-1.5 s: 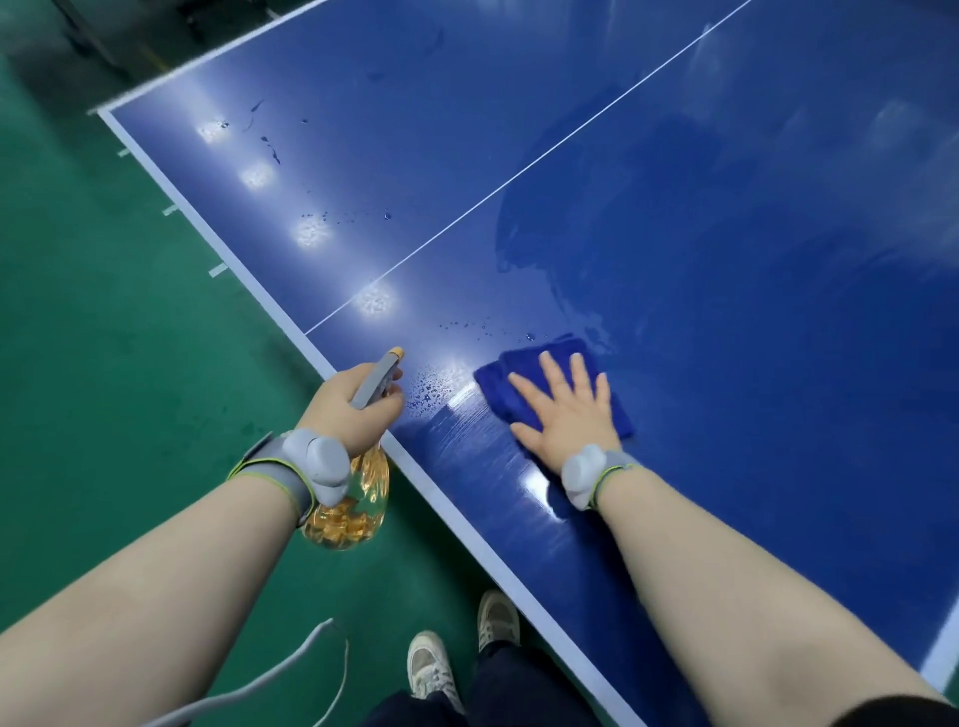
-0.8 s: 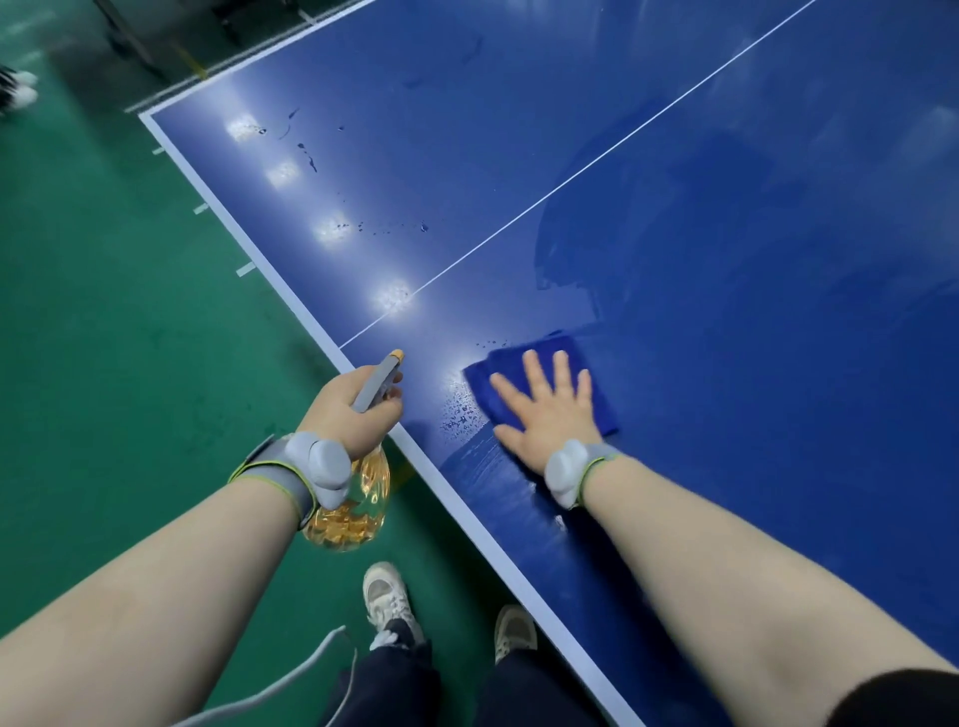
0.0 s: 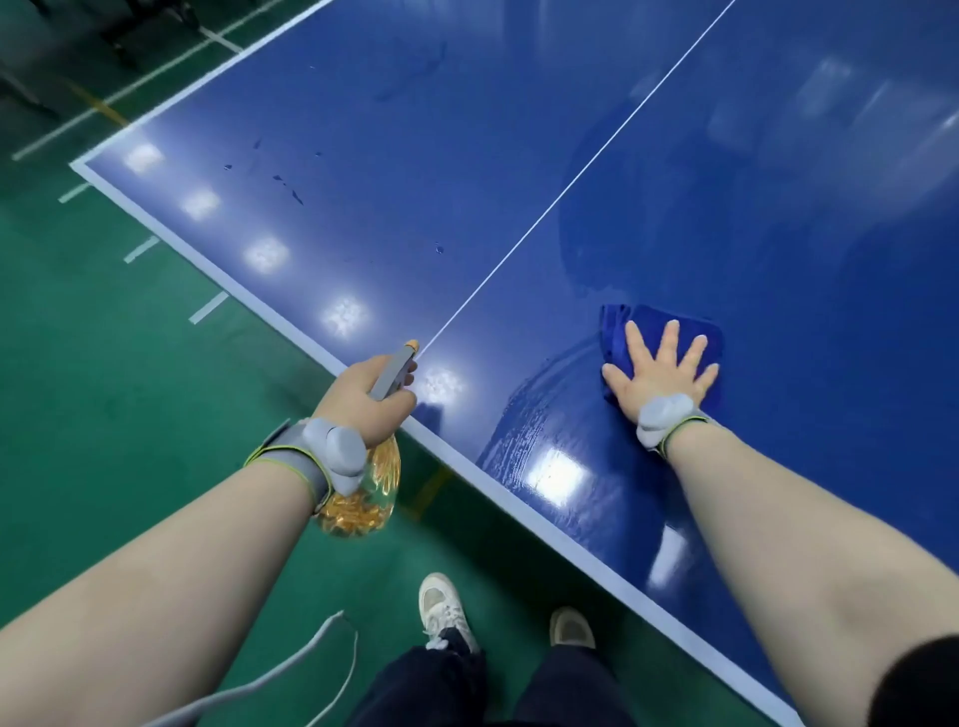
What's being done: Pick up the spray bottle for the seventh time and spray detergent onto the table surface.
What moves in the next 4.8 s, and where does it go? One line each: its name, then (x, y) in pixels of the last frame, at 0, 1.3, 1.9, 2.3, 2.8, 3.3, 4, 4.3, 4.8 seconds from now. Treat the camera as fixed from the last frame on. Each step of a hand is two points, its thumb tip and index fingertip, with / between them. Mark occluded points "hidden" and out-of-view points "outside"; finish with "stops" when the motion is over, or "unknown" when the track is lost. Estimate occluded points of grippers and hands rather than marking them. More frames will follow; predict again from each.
clear amber spray bottle: (367, 468) (365, 303) (397, 247) (415, 228) (409, 223) (402, 227) (311, 239) (285, 246) (217, 234)
folded blue cloth: (662, 357) (487, 344) (617, 274) (508, 278) (585, 205) (487, 303) (417, 341) (422, 351) (442, 379)
left hand: (407, 389)/(421, 370) (385, 251)/(397, 220) (415, 195)/(407, 178) (418, 176)/(414, 156) (410, 182)/(417, 150) (414, 196)/(420, 152) (332, 206)/(353, 164) (306, 215)/(329, 177) (247, 203)/(260, 167)
right hand: (604, 367)/(632, 325) (457, 387)/(449, 338) (567, 279)/(591, 244) (489, 317)/(473, 277) (545, 220)/(561, 187) (465, 344)/(454, 314) (361, 360)/(387, 324) (364, 356)/(403, 325) (387, 353)/(439, 334)

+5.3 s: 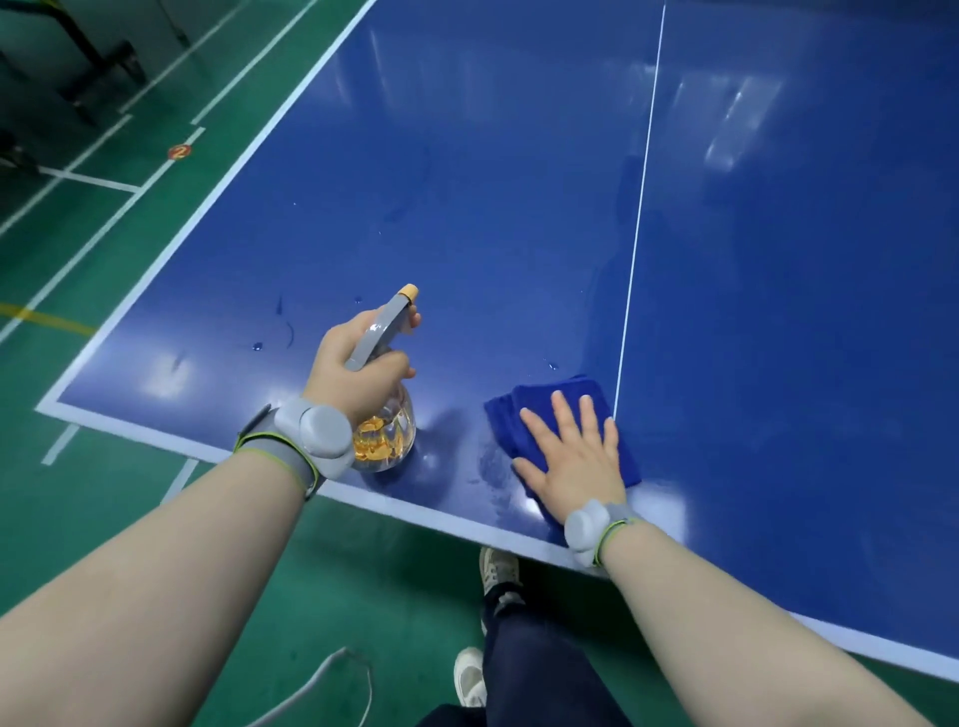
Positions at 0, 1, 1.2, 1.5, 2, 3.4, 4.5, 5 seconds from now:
clear amber spray bottle: (382, 411) (465, 275) (464, 284) (506, 271) (489, 278) (345, 465) (208, 374) (187, 220)
folded blue cloth: (562, 436) (628, 322) stops
left hand: (395, 358)/(418, 323) (519, 182)/(501, 197) (532, 192)/(501, 212) (530, 201)/(504, 231) (506, 269)/(490, 267) (320, 474)/(358, 474) (205, 376)/(223, 353) (177, 225)/(180, 217)
right hand: (515, 457)/(527, 409) (436, 250)/(498, 179) (446, 237)/(463, 187) (516, 185)/(532, 189) (520, 217)/(529, 214) (372, 374)/(395, 366) (179, 296)/(204, 279) (135, 180)/(198, 199)

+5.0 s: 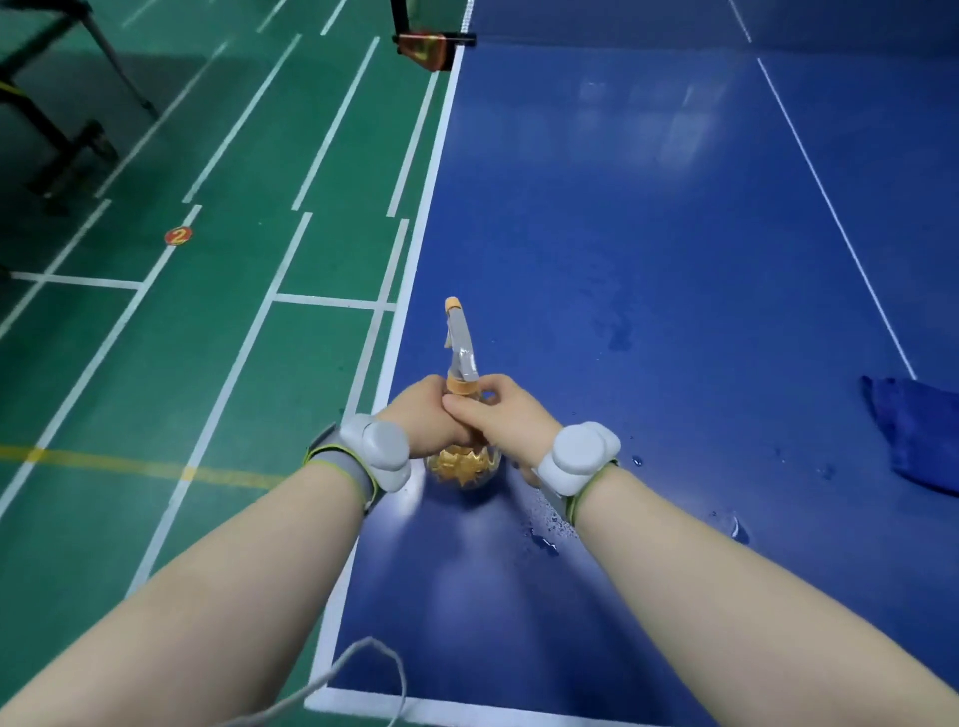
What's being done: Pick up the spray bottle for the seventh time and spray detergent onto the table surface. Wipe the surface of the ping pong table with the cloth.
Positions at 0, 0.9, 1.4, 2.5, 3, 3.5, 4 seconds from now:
clear amber spray bottle: (463, 420) (450, 323) stops
folded blue cloth: (920, 432) (920, 432) (920, 432) (920, 432) (928, 438) (816, 337) (823, 298)
left hand: (472, 436)/(480, 428) (452, 330)/(451, 305) (467, 359)/(439, 366) (784, 402)/(755, 395) (746, 380)/(726, 363) (699, 340)/(678, 320) (667, 314)/(646, 303)
right hand: (430, 397)/(461, 386) (441, 320)/(470, 295) (521, 353)/(530, 339) (878, 413)/(864, 400) (899, 408)/(941, 399) (790, 330)/(810, 303) (797, 287)/(821, 265)

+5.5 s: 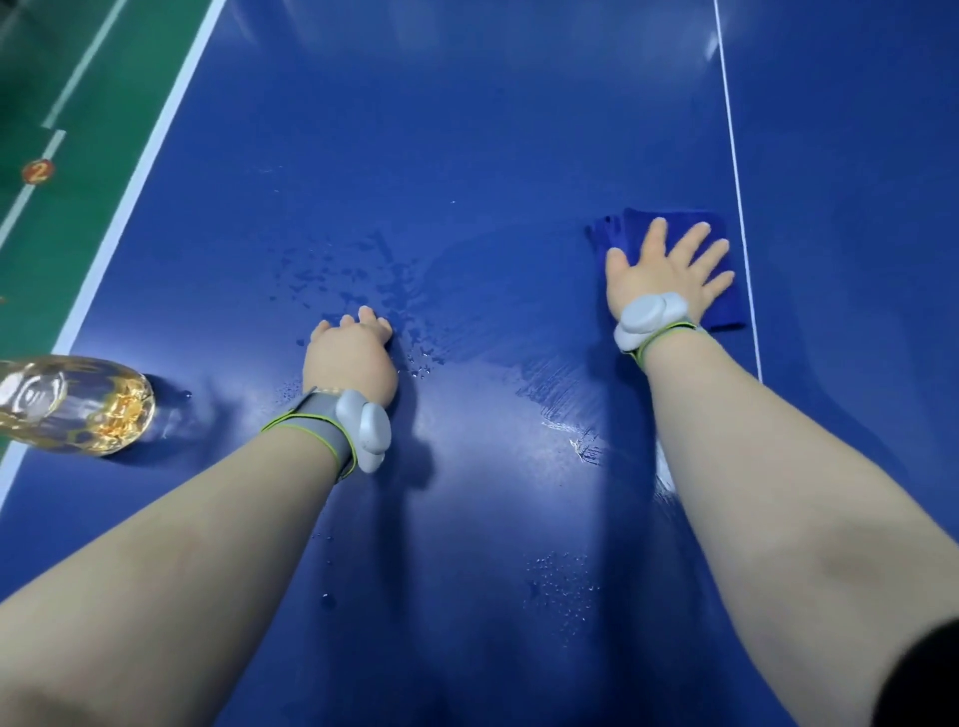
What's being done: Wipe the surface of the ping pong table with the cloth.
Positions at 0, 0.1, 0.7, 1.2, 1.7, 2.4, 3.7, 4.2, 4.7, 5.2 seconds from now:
folded blue cloth: (667, 270) (599, 259) (556, 281) (543, 340) (541, 373) (440, 446) (526, 547) (576, 601) (608, 661) outside
left hand: (357, 354)/(371, 317) (359, 357)/(375, 315) (364, 366)/(369, 334) (330, 437)/(345, 400) (315, 455)/(345, 389) (326, 452)/(348, 386) (344, 623)/(340, 499) (342, 621)/(342, 497) (344, 618)/(340, 498) (343, 620)/(349, 538)
right hand: (620, 254)/(666, 226) (550, 253)/(590, 215) (511, 285)/(535, 241) (493, 339)/(529, 290) (489, 381)/(511, 326) (385, 470)/(398, 400) (466, 543)/(505, 472) (505, 571)/(564, 511) (541, 632)/(597, 568) (463, 693)/(531, 617)

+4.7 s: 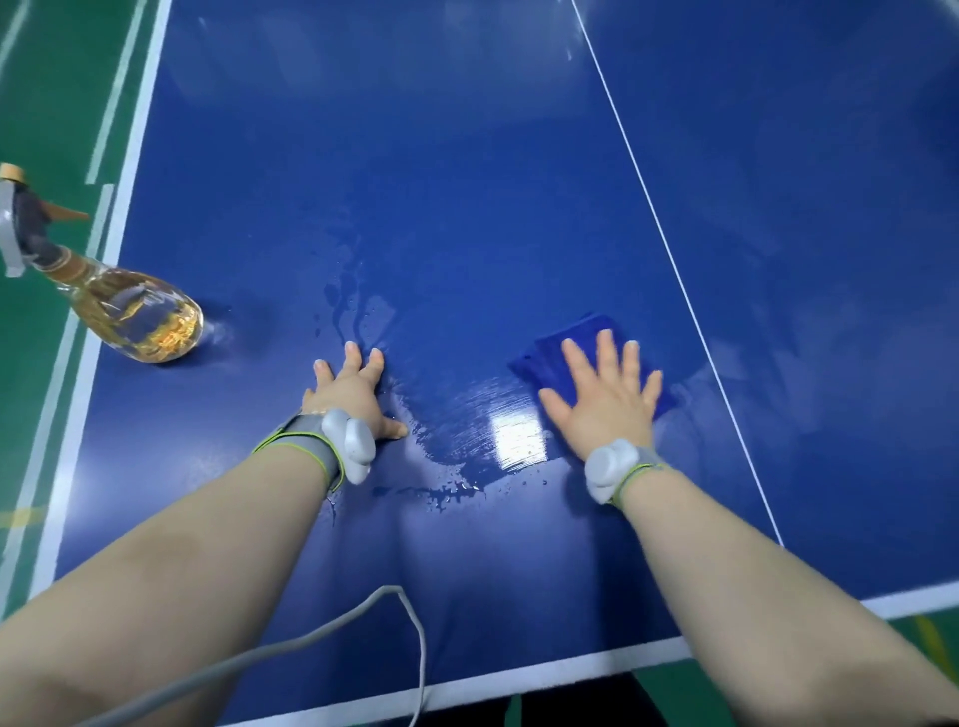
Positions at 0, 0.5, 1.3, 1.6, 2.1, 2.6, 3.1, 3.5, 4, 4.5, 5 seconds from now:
folded blue cloth: (592, 375) (561, 423) (719, 461) (545, 526) (757, 496) (582, 555) (776, 543) (487, 607) (580, 576) (253, 652) (477, 577)
left hand: (400, 427)/(375, 349) (401, 423)/(390, 371) (464, 568)/(437, 467) (462, 582)/(437, 470) (458, 577)/(436, 470) (457, 574)/(429, 474) (455, 570)/(421, 499) (395, 607)/(404, 520) (218, 643)/(211, 540) (129, 671)/(118, 561) (120, 654)/(106, 552)
right hand: (545, 391)/(572, 342) (502, 437)/(536, 377) (656, 453)/(703, 411) (500, 580)/(506, 496) (698, 491)/(744, 446) (539, 613)/(547, 523) (709, 530)/(767, 491) (421, 663)/(450, 568) (517, 559)/(583, 520) (185, 722)/(219, 613) (412, 568)/(479, 518)

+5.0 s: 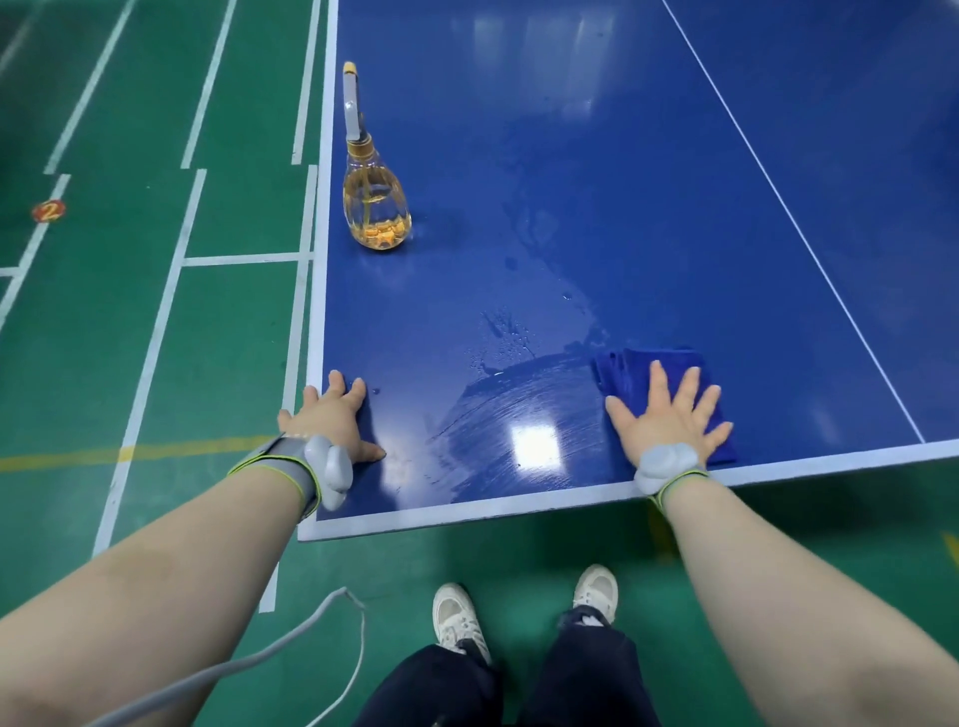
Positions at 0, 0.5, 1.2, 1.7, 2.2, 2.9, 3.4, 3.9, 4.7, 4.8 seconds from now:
folded blue cloth: (662, 406) (468, 412) (614, 363) (443, 370) (596, 299) (475, 340) (439, 358) (438, 392) (376, 458) (413, 455)
left hand: (381, 453)/(360, 382) (376, 452)/(360, 381) (358, 445)/(357, 385) (349, 433)/(356, 378) (353, 421)/(356, 375) (315, 372)/(340, 358) (270, 373)/(321, 332) (273, 384)/(323, 341) (257, 434)/(322, 390) (249, 440)/(324, 396)
right hand: (608, 399)/(656, 367) (427, 454)/(436, 387) (560, 354)/(610, 325) (425, 412)/(409, 355) (549, 304)/(584, 268) (434, 357)/(460, 309) (387, 363)/(433, 321) (389, 403)/(434, 358) (326, 488)/(358, 422) (362, 481)/(398, 419)

